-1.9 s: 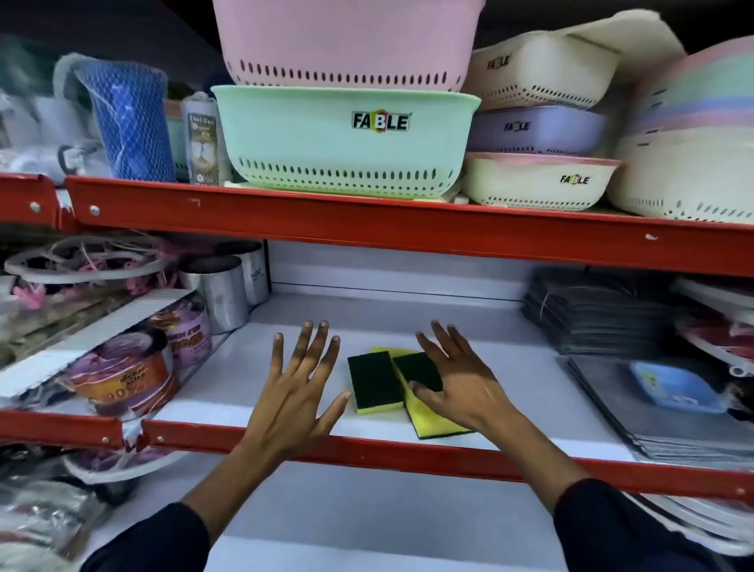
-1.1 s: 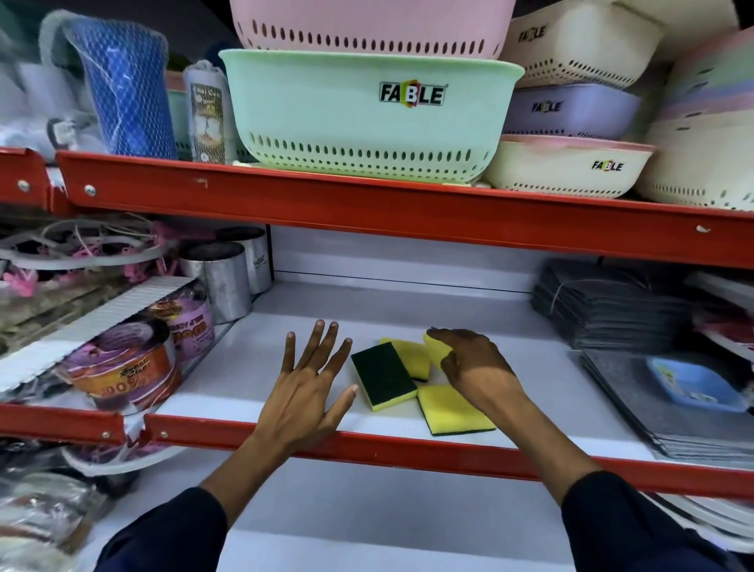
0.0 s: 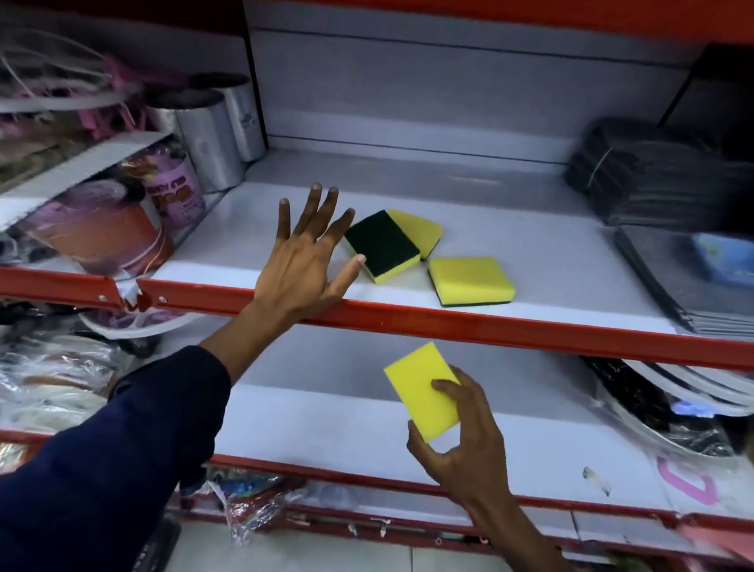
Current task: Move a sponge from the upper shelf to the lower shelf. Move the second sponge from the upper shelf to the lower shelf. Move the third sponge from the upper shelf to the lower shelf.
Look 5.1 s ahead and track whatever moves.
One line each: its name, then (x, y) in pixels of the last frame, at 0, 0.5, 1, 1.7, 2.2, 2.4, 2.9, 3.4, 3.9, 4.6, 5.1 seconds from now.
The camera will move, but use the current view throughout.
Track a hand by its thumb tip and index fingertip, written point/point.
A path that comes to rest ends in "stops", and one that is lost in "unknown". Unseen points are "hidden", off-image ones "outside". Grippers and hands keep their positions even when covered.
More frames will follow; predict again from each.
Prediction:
yellow and green sponge: (424, 389) (367, 407) (357, 422) stops
yellow and green sponge: (383, 245) (383, 245) (383, 245) (372, 239) (391, 225) (402, 266) (425, 394) (401, 416) (385, 422) (399, 441) (399, 441)
yellow and green sponge: (470, 281) (470, 281) (470, 281) (470, 281) (470, 281) (470, 281) (470, 281) (470, 281) (470, 281) (454, 271) (457, 260)
left hand: (360, 256)/(348, 207) (360, 256)/(348, 207) (360, 255)/(345, 204) (344, 252)/(333, 198) (342, 253)/(334, 199) (342, 254)/(333, 201) (346, 258)/(335, 208) (345, 255)/(334, 206) (343, 257)/(334, 208) (350, 256)/(338, 206) (385, 267)/(372, 218)
right hand: (412, 431)/(435, 383) (349, 430)/(372, 393) (357, 401)/(367, 361) (372, 245)/(405, 226) (398, 247)/(395, 198) (427, 295)/(409, 246) (439, 420)/(410, 389) (388, 451)/(401, 427) (380, 456)/(387, 433) (432, 263)/(465, 235) (430, 278)/(452, 225)

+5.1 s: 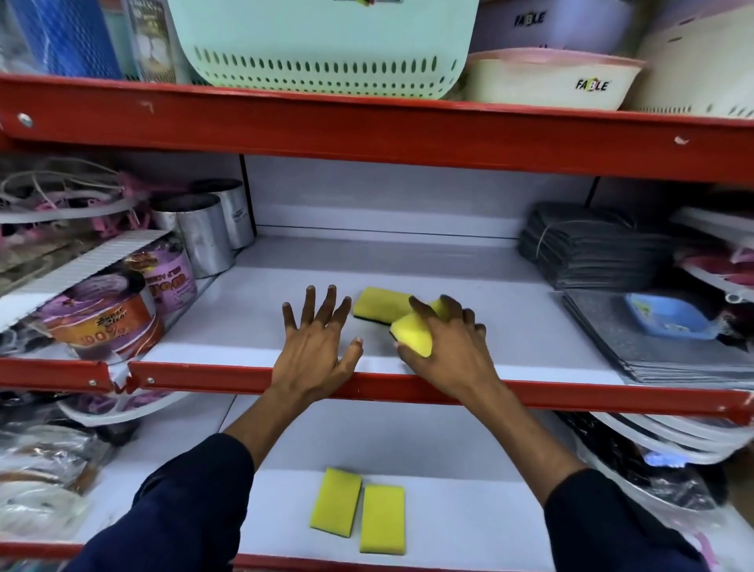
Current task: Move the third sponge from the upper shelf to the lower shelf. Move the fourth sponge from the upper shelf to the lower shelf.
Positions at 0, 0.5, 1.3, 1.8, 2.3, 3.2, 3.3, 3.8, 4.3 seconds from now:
yellow and green sponge: (419, 329) (440, 472) (437, 516) stops
yellow and green sponge: (382, 305) (382, 305) (382, 305) (382, 305) (374, 308) (491, 450) (490, 465) (479, 515) (478, 519)
left hand: (358, 338)/(346, 295) (360, 340)/(348, 298) (358, 341)/(347, 302) (360, 342)/(344, 297) (360, 342)/(344, 295) (361, 345)/(345, 302) (361, 344)/(345, 302) (358, 343)/(345, 304) (440, 458)/(449, 408)
right hand: (398, 346)/(414, 299) (436, 513)/(407, 461) (418, 520)/(402, 466) (401, 334)/(409, 294) (376, 320)/(371, 281) (475, 474)/(487, 416) (475, 482)/(488, 432) (458, 504)/(486, 474) (495, 529)/(479, 490)

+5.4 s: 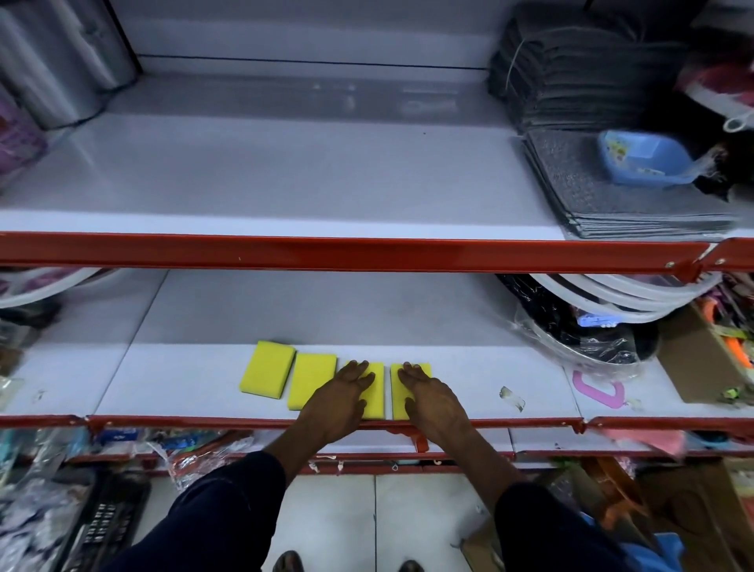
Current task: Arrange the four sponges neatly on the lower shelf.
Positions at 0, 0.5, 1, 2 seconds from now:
yellow and green sponge: (311, 380) (311, 380) (317, 378) (333, 393)
left hand: (362, 399)/(370, 368) (369, 403)/(376, 372) (315, 389)/(331, 351) (323, 398)/(325, 373)
right hand: (411, 394)/(404, 360) (403, 408)/(402, 364) (406, 402)/(403, 363) (410, 405)/(403, 366)

